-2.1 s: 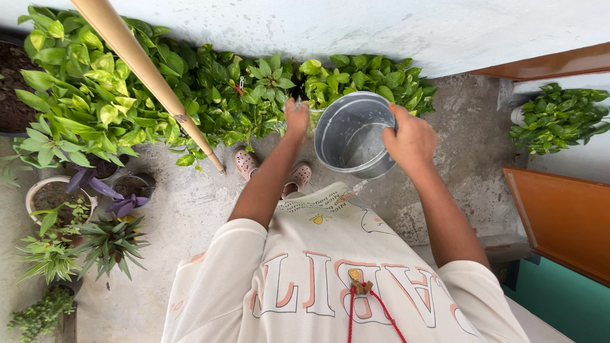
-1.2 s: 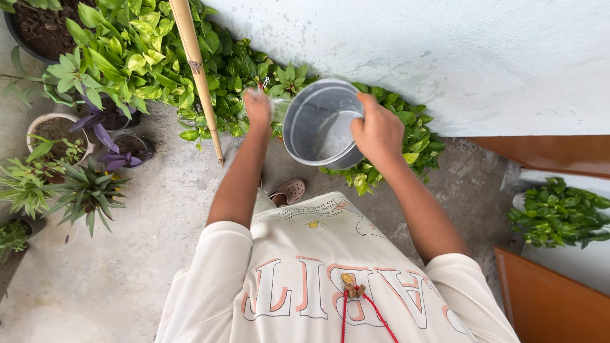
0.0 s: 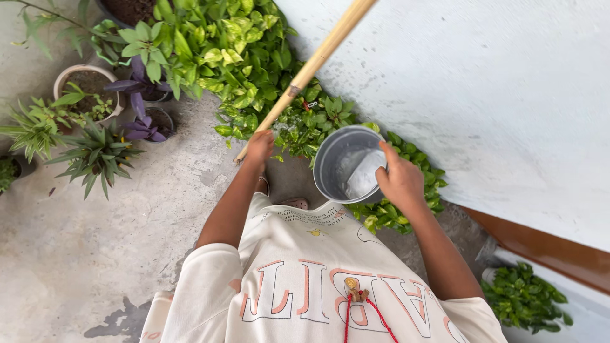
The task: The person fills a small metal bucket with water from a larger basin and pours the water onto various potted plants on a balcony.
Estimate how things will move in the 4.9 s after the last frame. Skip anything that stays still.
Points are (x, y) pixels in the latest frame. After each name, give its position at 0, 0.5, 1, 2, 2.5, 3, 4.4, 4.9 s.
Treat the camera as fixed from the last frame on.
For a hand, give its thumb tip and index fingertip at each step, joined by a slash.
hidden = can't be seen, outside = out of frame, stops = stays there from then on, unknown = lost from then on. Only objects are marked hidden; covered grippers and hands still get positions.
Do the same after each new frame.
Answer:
small grey metal bucket: (351, 165) (257, 122) (233, 87) (232, 193) outside outside outside outside
left hand: (270, 132)/(274, 130) (223, 75)/(233, 71) (139, 55)/(145, 56) (239, 235)/(188, 249) outside outside outside outside
right hand: (381, 168)/(382, 141) (303, 114)/(299, 125) (280, 80)/(275, 94) (262, 170)/(232, 142) outside outside outside outside

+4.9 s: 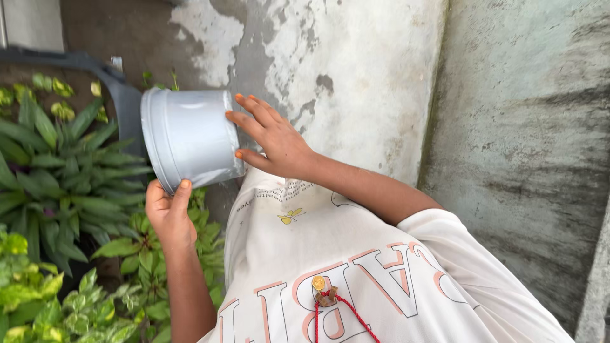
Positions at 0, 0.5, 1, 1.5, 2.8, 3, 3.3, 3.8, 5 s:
small grey metal bucket: (193, 138) outside outside outside outside outside outside outside hidden
left hand: (186, 181)/(177, 178) outside outside outside outside outside unknown
right hand: (239, 154)/(228, 113) outside outside outside outside outside outside outside unknown

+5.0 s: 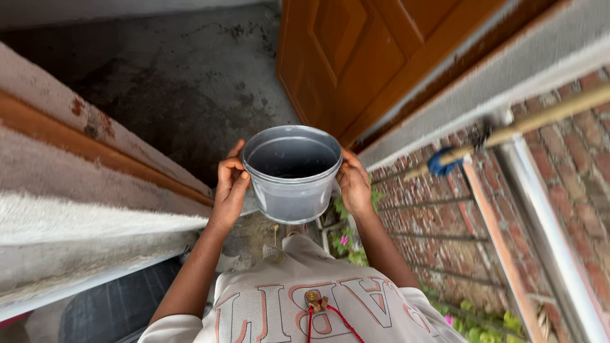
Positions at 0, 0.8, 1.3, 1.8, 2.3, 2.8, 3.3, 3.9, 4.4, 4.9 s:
small grey metal bucket: (292, 173) outside outside outside outside outside outside outside outside outside
left hand: (246, 171)/(248, 164) (161, 1)/outside outside outside outside outside outside outside outside outside
right hand: (349, 166)/(340, 150) outside outside outside outside outside outside outside outside outside

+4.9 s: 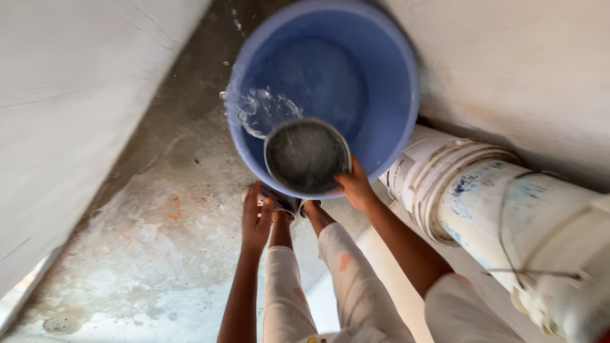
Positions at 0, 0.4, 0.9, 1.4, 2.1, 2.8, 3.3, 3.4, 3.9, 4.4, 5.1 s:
small grey metal bucket: (307, 157) (305, 291) outside outside outside outside outside outside outside outside hidden
left hand: (268, 201)/(256, 186) (253, 330)/(204, 276) outside outside outside outside outside outside outside outside unknown
right hand: (338, 179)/(342, 151) (363, 288)/(355, 233) outside outside outside outside outside outside outside outside unknown

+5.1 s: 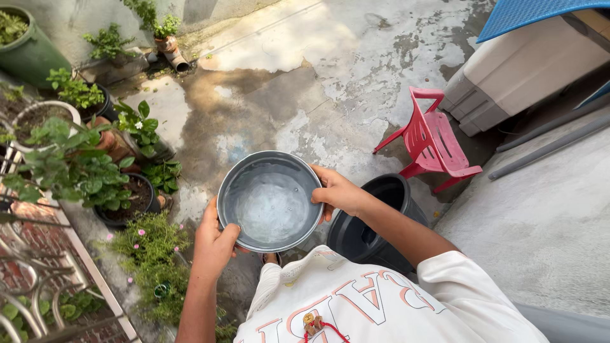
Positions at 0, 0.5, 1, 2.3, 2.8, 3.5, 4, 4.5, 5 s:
small grey metal bucket: (271, 201) (305, 86) (369, 35) outside outside outside outside outside outside
left hand: (233, 228)/(223, 193) (267, 87)/(271, 65) (343, 27)/(348, 17) outside outside outside outside outside outside
right hand: (314, 199)/(298, 168) (335, 98)/(331, 81) (393, 45)/(393, 38) outside outside outside outside outside outside

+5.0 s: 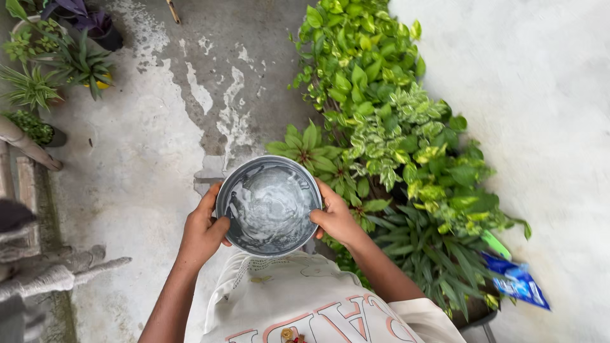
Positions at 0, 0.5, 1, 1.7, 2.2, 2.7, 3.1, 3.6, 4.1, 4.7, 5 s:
small grey metal bucket: (269, 206) (203, 67) outside outside outside outside outside outside outside outside outside
left hand: (223, 221)/(222, 182) (162, 72)/(153, 49) outside outside outside outside outside outside outside outside outside
right hand: (312, 215)/(305, 177) (247, 73)/(242, 44) outside outside outside outside outside outside outside outside outside

